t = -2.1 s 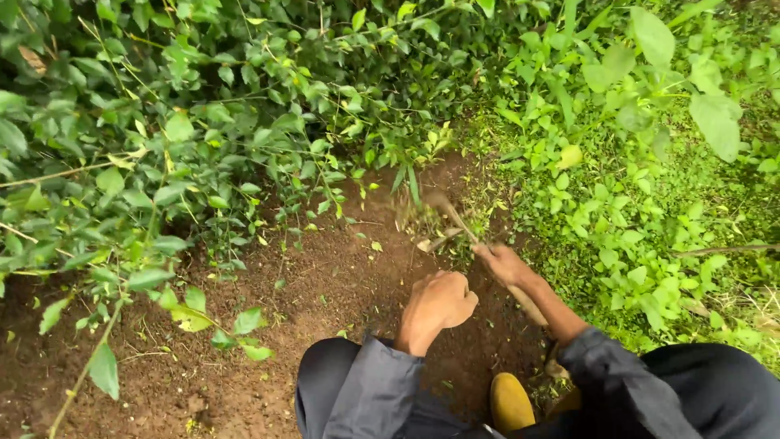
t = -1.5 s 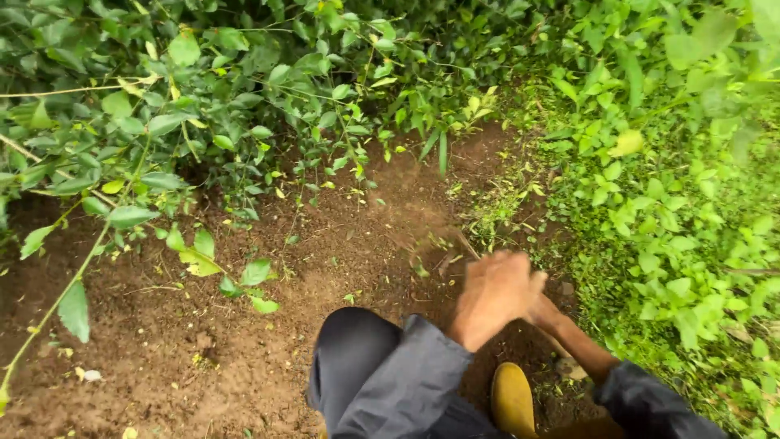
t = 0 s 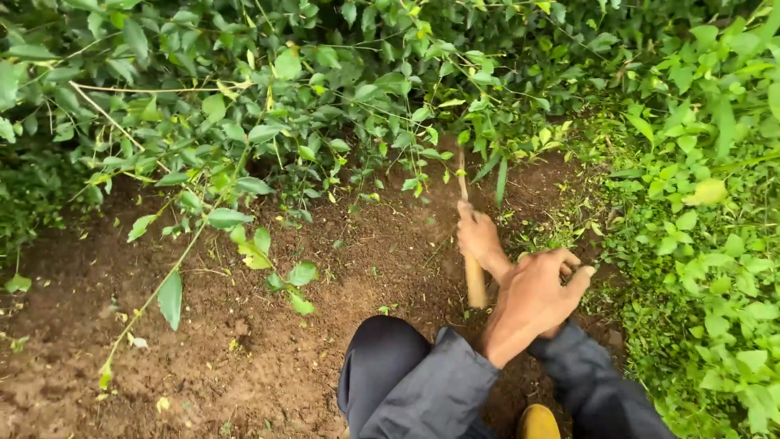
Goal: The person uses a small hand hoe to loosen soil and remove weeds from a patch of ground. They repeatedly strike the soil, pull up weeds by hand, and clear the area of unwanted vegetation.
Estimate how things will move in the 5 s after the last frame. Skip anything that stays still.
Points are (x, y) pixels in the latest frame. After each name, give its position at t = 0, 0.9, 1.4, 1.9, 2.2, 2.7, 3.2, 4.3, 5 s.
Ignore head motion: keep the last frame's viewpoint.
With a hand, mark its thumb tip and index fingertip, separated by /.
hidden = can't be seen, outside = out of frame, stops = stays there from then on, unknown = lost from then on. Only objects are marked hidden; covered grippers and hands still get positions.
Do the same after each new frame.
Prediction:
small hand hoe with wooden handle: (467, 213) (555, 278) (554, 263) (617, 278) (570, 243) (617, 317) (633, 267) (585, 311) (607, 359)
left hand: (593, 274)/(580, 269) (583, 273)/(570, 269) (598, 289)/(582, 282) (602, 296)/(583, 287) (595, 297)/(577, 289) (555, 275)/(547, 244) (587, 321)/(561, 285) (613, 174)/(625, 171) (609, 205)/(618, 201)
right hand: (462, 202)/(460, 229) (547, 278)/(549, 290) (538, 272)/(539, 278) (620, 281)/(605, 292) (568, 239)/(561, 263) (607, 321)/(621, 336) (639, 258)/(604, 274) (582, 309)/(559, 322) (607, 347)/(592, 379)

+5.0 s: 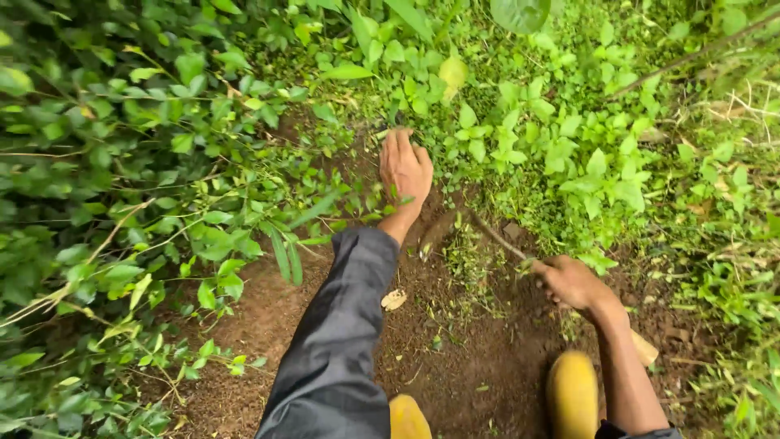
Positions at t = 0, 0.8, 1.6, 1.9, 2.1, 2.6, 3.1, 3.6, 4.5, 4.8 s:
small hand hoe with wooden handle: (534, 265) (529, 251) (520, 272) (511, 295) (512, 254) (492, 265) (479, 317) (504, 258) (498, 267) (503, 294)
left hand: (412, 149)/(414, 136) (446, 217)/(448, 206) (461, 248)/(462, 242) (460, 239)/(462, 235) (459, 229)/(458, 220) (470, 221)/(467, 214) (463, 208)/(461, 201) (469, 232)/(463, 229) (477, 214)/(482, 207) (478, 198)/(481, 192)
right hand: (525, 260)/(539, 288) (529, 252)/(504, 264) (514, 263)/(501, 280) (507, 294)/(492, 305) (502, 246)/(490, 265) (487, 261)/(475, 279) (471, 314)/(466, 331) (497, 251)/(484, 269) (490, 261)/(480, 276) (491, 292)/(487, 307)

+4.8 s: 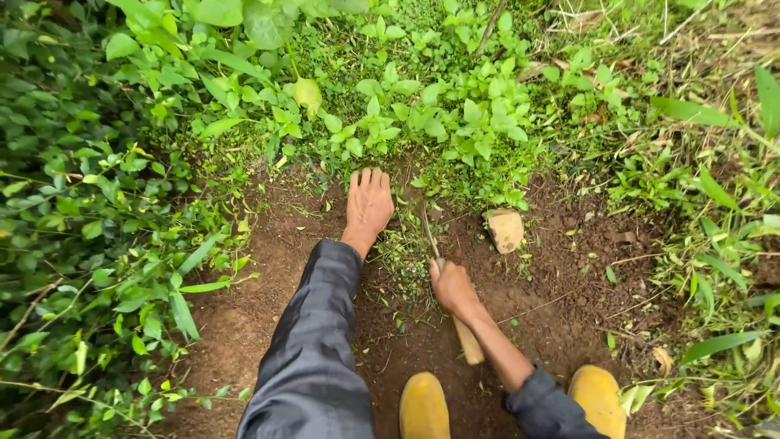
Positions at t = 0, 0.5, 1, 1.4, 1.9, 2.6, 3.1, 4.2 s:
small hand hoe with wooden handle: (440, 265) (457, 277) (445, 272) (451, 274) (457, 317) (461, 329) (418, 249) (481, 301)
left hand: (380, 190)/(383, 184) (397, 234)/(371, 229) (418, 257)/(387, 239) (411, 274)/(376, 275) (423, 283)/(382, 281) (422, 273)/(394, 261) (426, 294)/(407, 279) (384, 258)/(392, 260)
right hand: (423, 266)/(434, 282) (449, 277)/(446, 289) (450, 263)/(434, 285) (449, 272)/(444, 287) (454, 306)/(446, 326) (461, 330)/(455, 332) (410, 252)/(416, 261) (479, 302)/(487, 324)

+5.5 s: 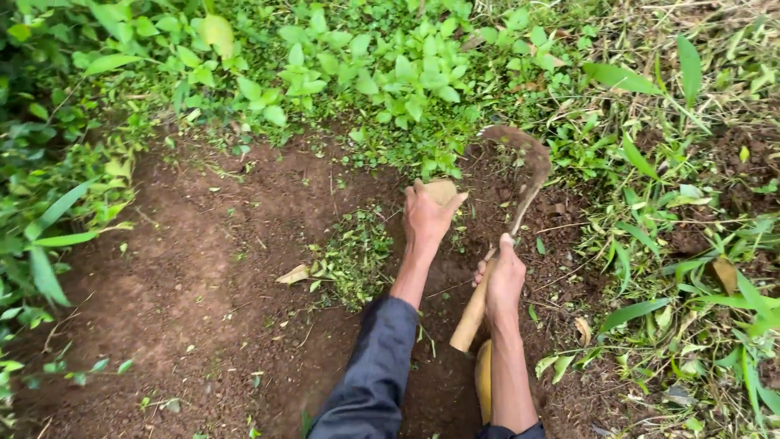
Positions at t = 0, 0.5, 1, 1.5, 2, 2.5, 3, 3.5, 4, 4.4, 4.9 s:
small hand hoe with wooden handle: (506, 241) (532, 234) (458, 220) (429, 264) (474, 213) (445, 204) (416, 259) (437, 229) (399, 272) (431, 234) (403, 217)
tan stone: (440, 194) (459, 225) stops
left hand: (468, 197)/(418, 181) (462, 236)/(441, 217) (395, 229)/(391, 209) (433, 171)/(414, 148) (401, 170)/(393, 162) (381, 181)/(394, 197) (350, 241)/(353, 235) (337, 219)/(318, 197) (331, 244)/(318, 241) (301, 273)/(270, 275) (369, 283)/(332, 288)
right hand: (505, 237)/(486, 258) (532, 228)/(512, 250) (437, 218)/(439, 235) (409, 263)/(416, 289) (459, 211)/(458, 231) (433, 203)/(430, 219) (399, 258)/(403, 280) (436, 227)/(420, 248) (386, 275)/(390, 297) (427, 235)/(417, 262) (384, 217)/(393, 237)

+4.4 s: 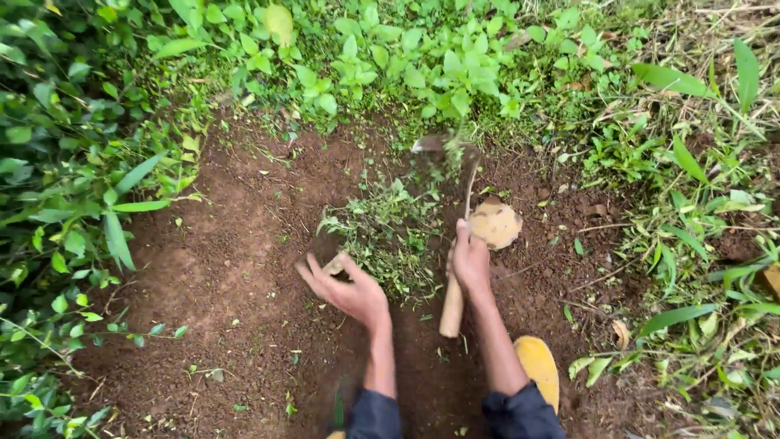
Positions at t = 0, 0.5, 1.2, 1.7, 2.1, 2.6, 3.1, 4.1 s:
small hand hoe with wooden handle: (464, 227) (437, 209) (444, 188) (442, 269) (432, 309) (641, 263) (497, 251) (538, 248)
pile of uprooted weeds: (385, 234) (385, 234) (385, 234) (376, 239) (374, 229) outside hidden hidden
left hand: (341, 255)/(310, 255) (402, 271)/(365, 274) (420, 269)/(373, 270) (401, 256)/(346, 258) (377, 233)/(341, 243) outside (430, 226)/(406, 204) (517, 225)/(474, 215)
right hand: (461, 228)/(449, 254) (419, 208)/(425, 229) (429, 182)/(435, 203) (426, 269)/(439, 287) (425, 309)/(423, 315) (652, 247)/(624, 271) (495, 245)/(477, 268) (537, 245)/(517, 262)

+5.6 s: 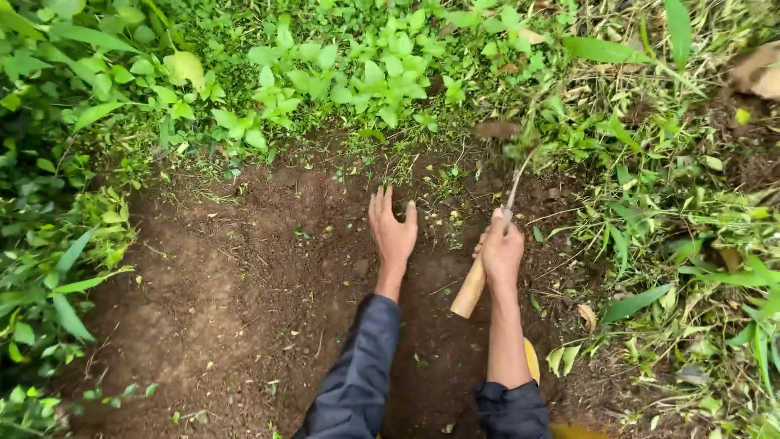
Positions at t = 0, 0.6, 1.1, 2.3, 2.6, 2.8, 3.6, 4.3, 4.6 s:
small hand hoe with wooden handle: (503, 217) (424, 288) (476, 216) (443, 286) (442, 312) (440, 310) (546, 268) (414, 272) (408, 293)
small handful of weed scraps: (448, 201) (427, 202) (400, 234) (425, 234) (426, 248) (428, 251) hidden hidden hidden
left hand: (411, 202)/(390, 185) (433, 204)/(417, 186) (395, 237)/(396, 223) (406, 228)/(370, 223) (398, 229)/(376, 221) (399, 236)/(366, 230) (615, 150)/(625, 127) (368, 219)/(345, 208) (380, 223)/(360, 214)
right hand: (498, 216)/(484, 230) (417, 283)/(414, 298) (477, 214)/(458, 233) (437, 281)/(433, 306) (434, 306)/(432, 333) (433, 306)/(428, 332) (562, 247)/(537, 270) (407, 272)/(408, 297) (403, 289)/(399, 316)

